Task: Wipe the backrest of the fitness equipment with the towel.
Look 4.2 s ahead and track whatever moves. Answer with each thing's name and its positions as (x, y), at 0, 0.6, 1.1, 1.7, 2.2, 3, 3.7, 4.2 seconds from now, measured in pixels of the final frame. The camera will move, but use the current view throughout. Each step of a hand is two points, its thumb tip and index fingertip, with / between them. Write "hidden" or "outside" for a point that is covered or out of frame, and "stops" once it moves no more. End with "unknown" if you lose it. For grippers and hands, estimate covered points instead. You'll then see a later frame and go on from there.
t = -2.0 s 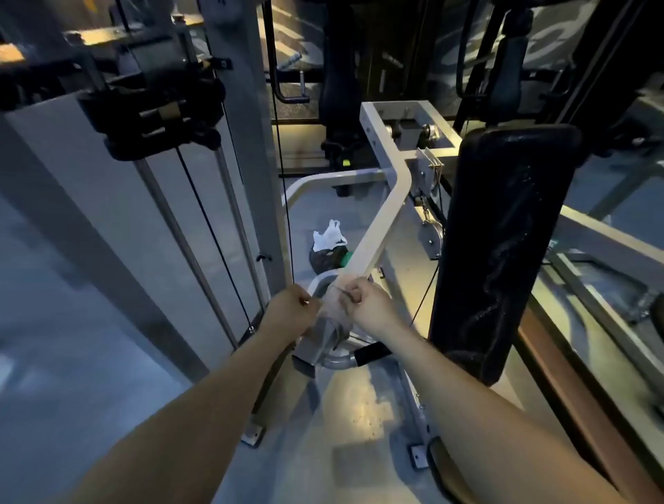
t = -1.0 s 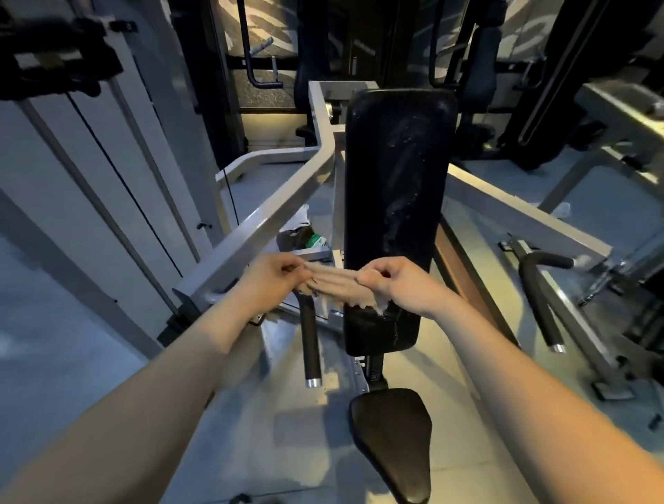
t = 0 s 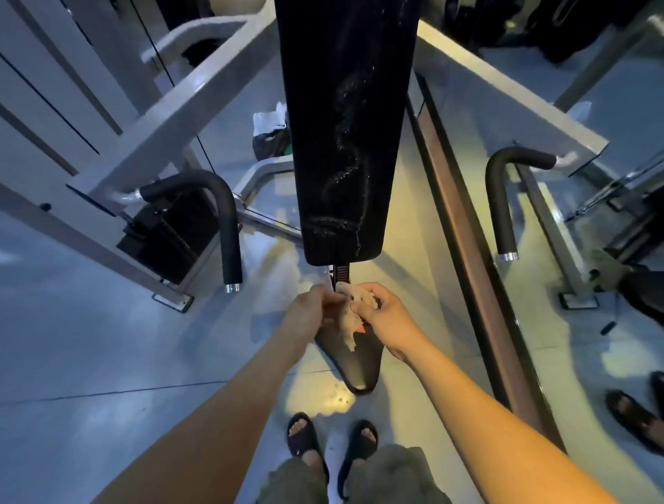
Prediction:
small beige towel: (352, 310) (368, 282) (373, 261) (368, 256) (339, 256) (359, 263) (376, 246) (351, 252)
left hand: (325, 286)/(346, 303) (324, 272)/(317, 272) (323, 248)/(301, 242) stops
right hand: (356, 307)/(353, 298) (367, 280)/(368, 277) (373, 262)/(373, 260) (366, 260)/(366, 254) (338, 266)/(337, 258) (361, 272)/(357, 264) (376, 252)/(377, 244) (352, 259)/(350, 251)

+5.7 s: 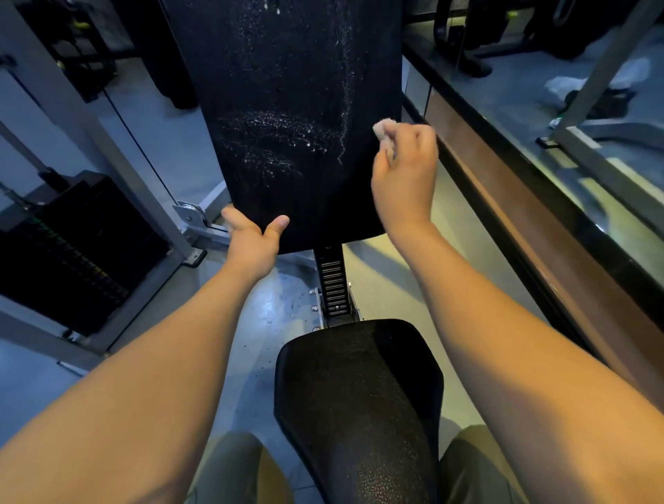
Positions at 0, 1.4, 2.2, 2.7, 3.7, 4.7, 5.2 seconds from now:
small beige towel: (385, 134) (391, 134) (356, 222) (299, 217) (304, 188) (279, 155) (228, 170)
left hand: (281, 217)/(245, 212) (281, 216)/(246, 211) (283, 214)/(248, 215) (235, 259)/(254, 210) (254, 226)/(232, 191) (250, 229)/(241, 191) (227, 260)/(227, 244)
right hand: (389, 148)/(384, 130) (399, 149)/(389, 138) (356, 233)/(351, 216) (309, 227)/(299, 210) (303, 207)/(299, 179) (291, 174)/(277, 155) (255, 186)/(234, 172)

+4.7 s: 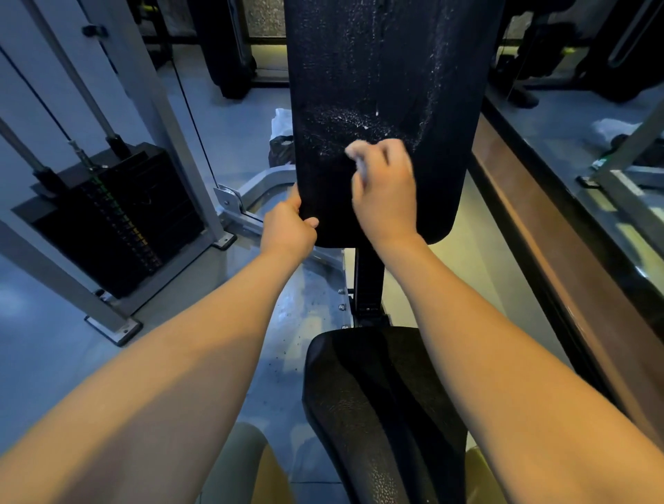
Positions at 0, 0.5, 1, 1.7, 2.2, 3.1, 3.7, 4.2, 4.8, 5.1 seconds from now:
small beige towel: (356, 153) (306, 160) (297, 224) (341, 241) (302, 224) (333, 205) (314, 205) (314, 218) (323, 219) (296, 189)
left hand: (310, 219)/(307, 182) (282, 245)/(282, 231) (256, 241)/(269, 238) (295, 235)/(297, 243) (276, 212)/(285, 212) (330, 187)/(300, 191) (305, 191)/(301, 209) (307, 207)/(305, 226) (317, 210)/(308, 215) (304, 195)/(283, 160)
right hand: (364, 172)/(354, 153) (327, 178)/(310, 163) (324, 246)/(301, 224) (349, 209)/(350, 223) (335, 213)/(341, 224) (362, 202)/(382, 219) (334, 210)/(355, 224) (346, 202)/(374, 236) (347, 204)/(371, 238) (364, 220)/(378, 243)

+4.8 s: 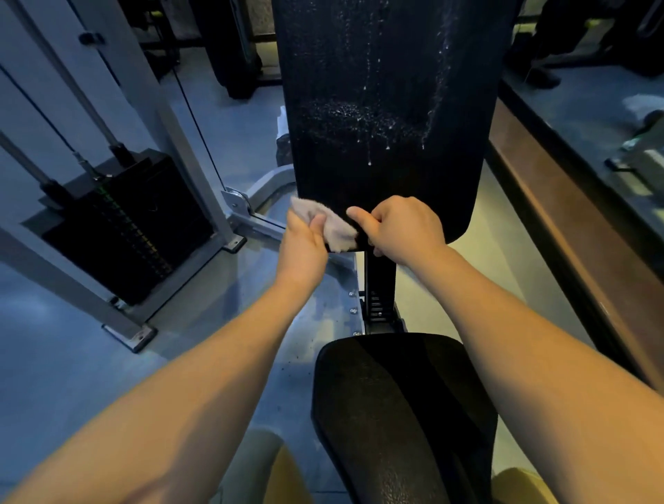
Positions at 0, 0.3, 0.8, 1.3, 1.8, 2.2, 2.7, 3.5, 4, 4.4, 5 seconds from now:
small beige towel: (327, 222) (295, 192) (335, 225) (378, 148) (426, 154) (401, 234) (501, 214) (485, 173) (496, 151) (492, 177) (496, 137)
left hand: (319, 214)/(311, 219) (303, 199)/(280, 162) (309, 268)/(341, 227) (362, 198)/(395, 152) (400, 189)/(435, 154) (383, 220)/(407, 208) (424, 227)/(432, 214) (383, 236)/(419, 200) (389, 237)/(426, 200) (383, 238)/(427, 199) (365, 229)/(424, 201)
right hand: (351, 206)/(378, 241) (370, 223)/(386, 246) (399, 247)/(401, 251) (412, 246)/(411, 256) (430, 246)/(429, 258) (419, 243)/(431, 200) (531, 223)/(542, 198) (494, 165)/(460, 176) (500, 150)/(480, 173) (496, 171)/(486, 191) (498, 140)/(470, 153)

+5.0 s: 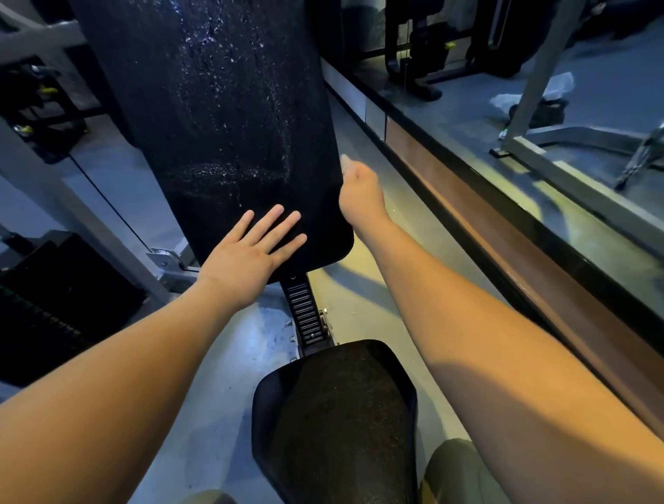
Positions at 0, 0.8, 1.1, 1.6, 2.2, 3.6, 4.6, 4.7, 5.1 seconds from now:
small beige towel: (345, 164) (334, 134) (319, 158) (306, 151) (244, 217) (276, 148) (276, 141) (224, 200) (275, 184)
left hand: (261, 263)/(302, 228) (258, 262)/(301, 225) (261, 263)/(300, 226) (267, 267)/(302, 231) (232, 258)/(157, 202) stops
right hand: (347, 166)/(331, 181) (327, 133)/(331, 129) (314, 177)/(312, 169) (305, 165)/(313, 150) (255, 225)/(247, 212) (289, 160)/(288, 152) (283, 159)/(284, 149) (237, 211)/(226, 200) (283, 205)/(281, 194)

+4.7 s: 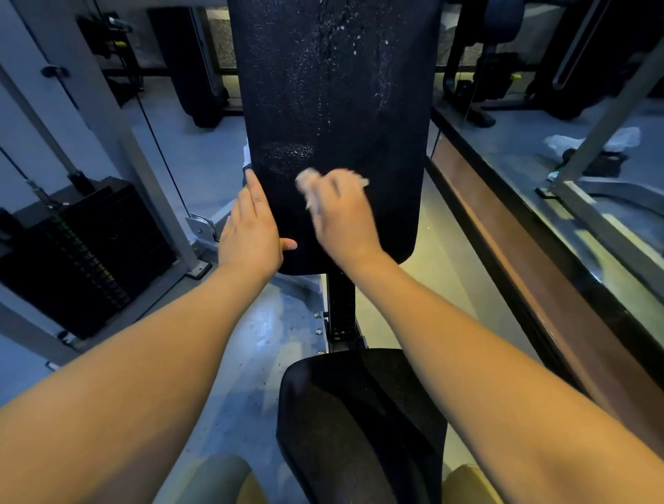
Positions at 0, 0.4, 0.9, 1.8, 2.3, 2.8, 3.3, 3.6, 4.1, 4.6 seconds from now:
small beige towel: (310, 184) (360, 179) (293, 204) (267, 161) (255, 118) (249, 132) (249, 174) (248, 72) (259, 143) (248, 121)
left hand: (294, 240)/(246, 171) (295, 240)/(246, 171) (291, 241)/(245, 171) (292, 241)/(243, 173) (291, 241)/(242, 178) (289, 240)/(244, 182) (276, 240)/(256, 205) (287, 240)/(256, 198) stops
right hand: (319, 197)/(311, 185) (362, 201)/(364, 190) (302, 211)/(294, 208) (279, 160)/(275, 159) (268, 117)/(266, 113) (262, 135)/(258, 129) (260, 177)/(255, 168) (258, 71)/(262, 72) (260, 138)/(267, 120) (268, 130)/(255, 111)

